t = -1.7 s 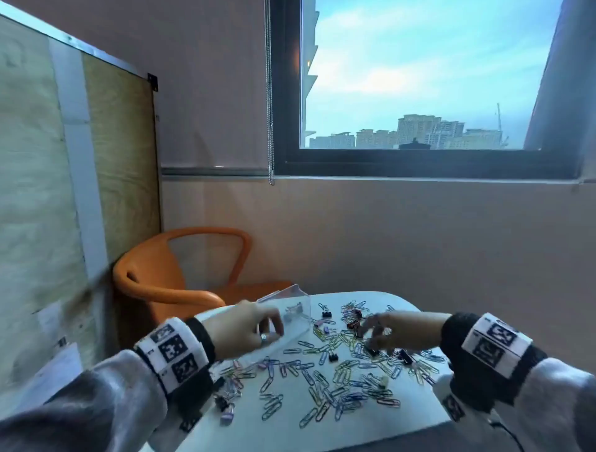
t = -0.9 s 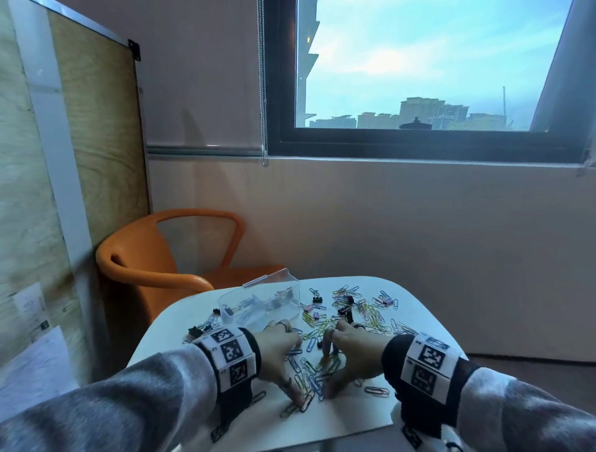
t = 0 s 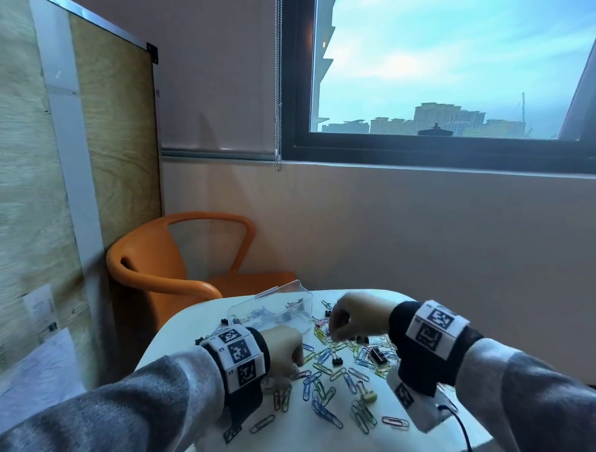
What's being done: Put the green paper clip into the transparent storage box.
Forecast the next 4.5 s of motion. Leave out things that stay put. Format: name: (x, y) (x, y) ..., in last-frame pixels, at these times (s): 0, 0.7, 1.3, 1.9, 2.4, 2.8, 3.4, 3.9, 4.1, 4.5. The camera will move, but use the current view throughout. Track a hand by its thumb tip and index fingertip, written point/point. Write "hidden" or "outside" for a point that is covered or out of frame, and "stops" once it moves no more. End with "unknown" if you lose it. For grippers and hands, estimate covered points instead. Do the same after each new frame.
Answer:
green paper clips: (333, 334) (310, 280) hidden hidden hidden hidden hidden hidden hidden hidden
blue paper clips: (326, 413) (326, 413) (326, 413) (321, 377) (310, 360) (319, 356) (324, 345) (311, 294) (290, 287) hidden
left hand: (297, 364)/(302, 357) (281, 292)/(295, 293) (287, 385)/(283, 353) (281, 420)/(292, 376) (280, 392)/(290, 382) (281, 366)/(296, 369) (311, 401)/(311, 334) (302, 382)/(307, 372) (300, 381)/(305, 375) (309, 335)/(314, 336)
right hand: (330, 335)/(331, 331) (311, 276)/(305, 279) (310, 402)/(293, 337) (317, 402)/(300, 367) (312, 364)/(305, 359) (319, 359)/(316, 352) (325, 346)/(320, 343) (312, 295)/(311, 292) (288, 287)/(285, 285) (300, 276)/(297, 275)

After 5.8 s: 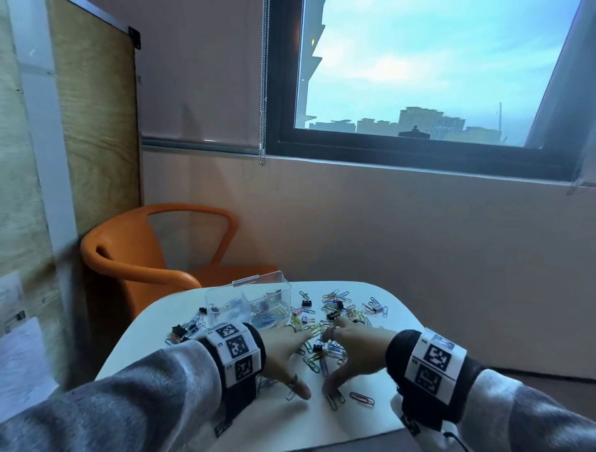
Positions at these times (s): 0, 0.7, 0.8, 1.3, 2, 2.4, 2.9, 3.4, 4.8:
yellow and green paper clips: hidden hidden hidden (307, 366) (308, 374) (301, 376) (290, 372) (292, 363) hidden
left hand: (313, 393)/(315, 328) (272, 339)/(285, 332) (266, 341)/(282, 334) (262, 341)/(287, 327) (274, 337)/(301, 317) (258, 379)/(281, 355) (275, 385)/(279, 362) (273, 372)/(272, 365) (252, 301)/(258, 291)
right hand: (322, 389)/(321, 339) (319, 338)/(317, 334) (321, 336)/(314, 335) (314, 331)/(292, 326) (319, 408)/(296, 367) (310, 396)/(286, 366) (296, 387)/(284, 364) (294, 363)/(292, 356) (254, 344)/(254, 350)

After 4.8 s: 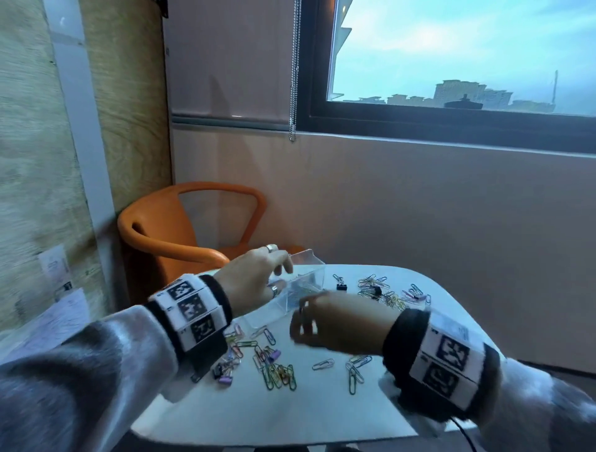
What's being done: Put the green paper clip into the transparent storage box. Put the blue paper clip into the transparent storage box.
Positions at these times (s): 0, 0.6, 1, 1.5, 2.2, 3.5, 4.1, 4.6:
transparent storage box: (291, 285) (291, 285) (291, 285) (291, 285) (291, 285) (292, 285) (284, 260) (247, 239)
left hand: (288, 282)/(294, 271) (256, 345)/(276, 325) (272, 376)/(274, 333) (270, 367)/(277, 342) (271, 363)/(281, 342) (301, 280)/(302, 241) (273, 268)/(281, 228) (235, 247)/(243, 209)
right hand: (292, 327)/(291, 333) (309, 369)/(296, 365) (301, 383)/(301, 352) (307, 367)/(305, 354) (323, 343)/(318, 334) (418, 311)/(428, 298) (373, 298)/(393, 283) (351, 317)/(377, 309)

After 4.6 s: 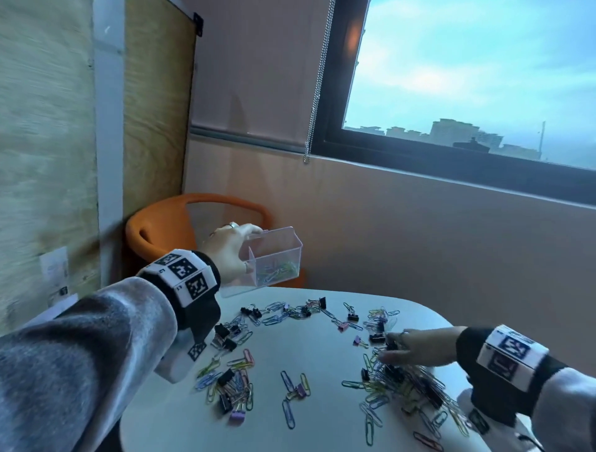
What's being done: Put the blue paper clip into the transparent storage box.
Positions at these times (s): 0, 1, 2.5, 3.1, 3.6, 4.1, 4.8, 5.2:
transparent storage box: (265, 260) (251, 255) (257, 279) (272, 290) (267, 290) stops
left hand: (252, 267)/(263, 229) (239, 260)/(249, 224) (245, 282)/(256, 251) (264, 292)/(272, 258) (212, 387)/(214, 343) (209, 387)/(228, 346) (216, 365)/(223, 347) (261, 283)/(258, 265)
right hand: (369, 352)/(390, 344) (309, 306)/(314, 286) (283, 312)/(283, 303) (290, 342)/(280, 332) (242, 351)/(239, 317) (241, 368)/(251, 341) (268, 342)/(264, 336) (286, 257)/(291, 262)

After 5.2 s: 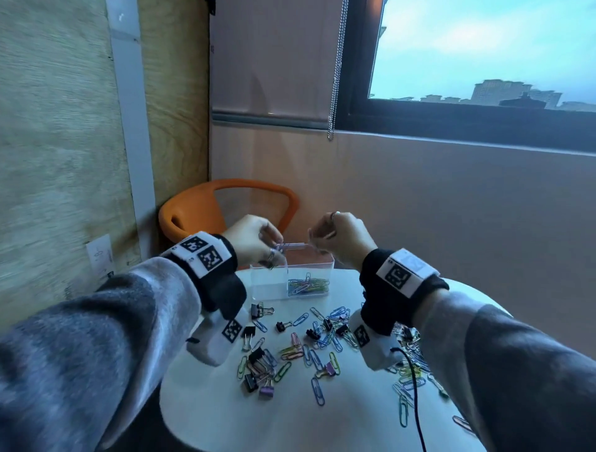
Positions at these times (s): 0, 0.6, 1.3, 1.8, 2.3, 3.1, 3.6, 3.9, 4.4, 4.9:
blue paper clip: (318, 391) (318, 391) (325, 394) (311, 359) hidden hidden hidden hidden hidden hidden
left hand: (286, 263)/(282, 245) (313, 253)/(314, 248) (297, 367)/(301, 346) (294, 363)/(300, 355) (297, 351)/(309, 348) (299, 299)/(292, 298) (311, 262)/(312, 257) (312, 256)/(315, 255) (273, 253)/(278, 246) (237, 343)/(248, 322)
right hand: (310, 236)/(315, 240) (333, 248)/(325, 256) (310, 391)/(311, 357) (314, 357)/(302, 346) (342, 309)/(327, 316) (326, 342)/(324, 333) (338, 323)/(336, 323) (331, 278)/(333, 283) (304, 252)/(298, 253) (276, 313)/(248, 305)

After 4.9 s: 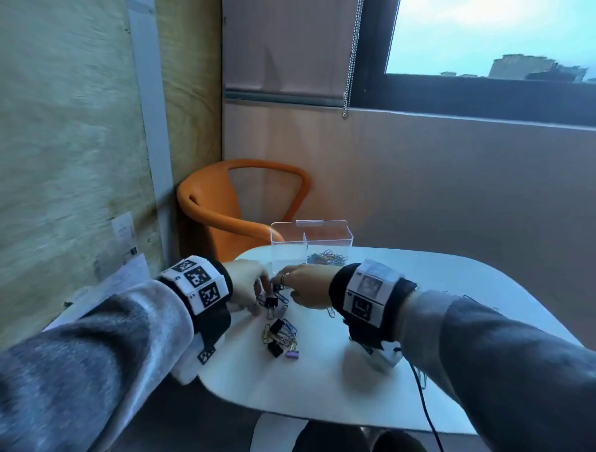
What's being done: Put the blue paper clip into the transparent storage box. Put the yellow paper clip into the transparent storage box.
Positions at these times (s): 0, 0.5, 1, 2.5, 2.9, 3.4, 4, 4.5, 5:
left hand: (261, 313)/(270, 294) (266, 311)/(284, 298) (271, 310)/(277, 300) (255, 310)/(265, 311) (251, 293)/(267, 306) (270, 325)/(265, 321) (280, 260)/(275, 258) (322, 271)/(314, 261) (403, 333)/(396, 310)
right hand: (298, 285)/(270, 278) (305, 284)/(287, 282) (324, 295)/(321, 284) (328, 303)/(327, 297) (330, 295)/(342, 293) (327, 269)/(344, 276) (379, 248)/(375, 248) (427, 339)/(425, 320) (420, 347)/(428, 347)

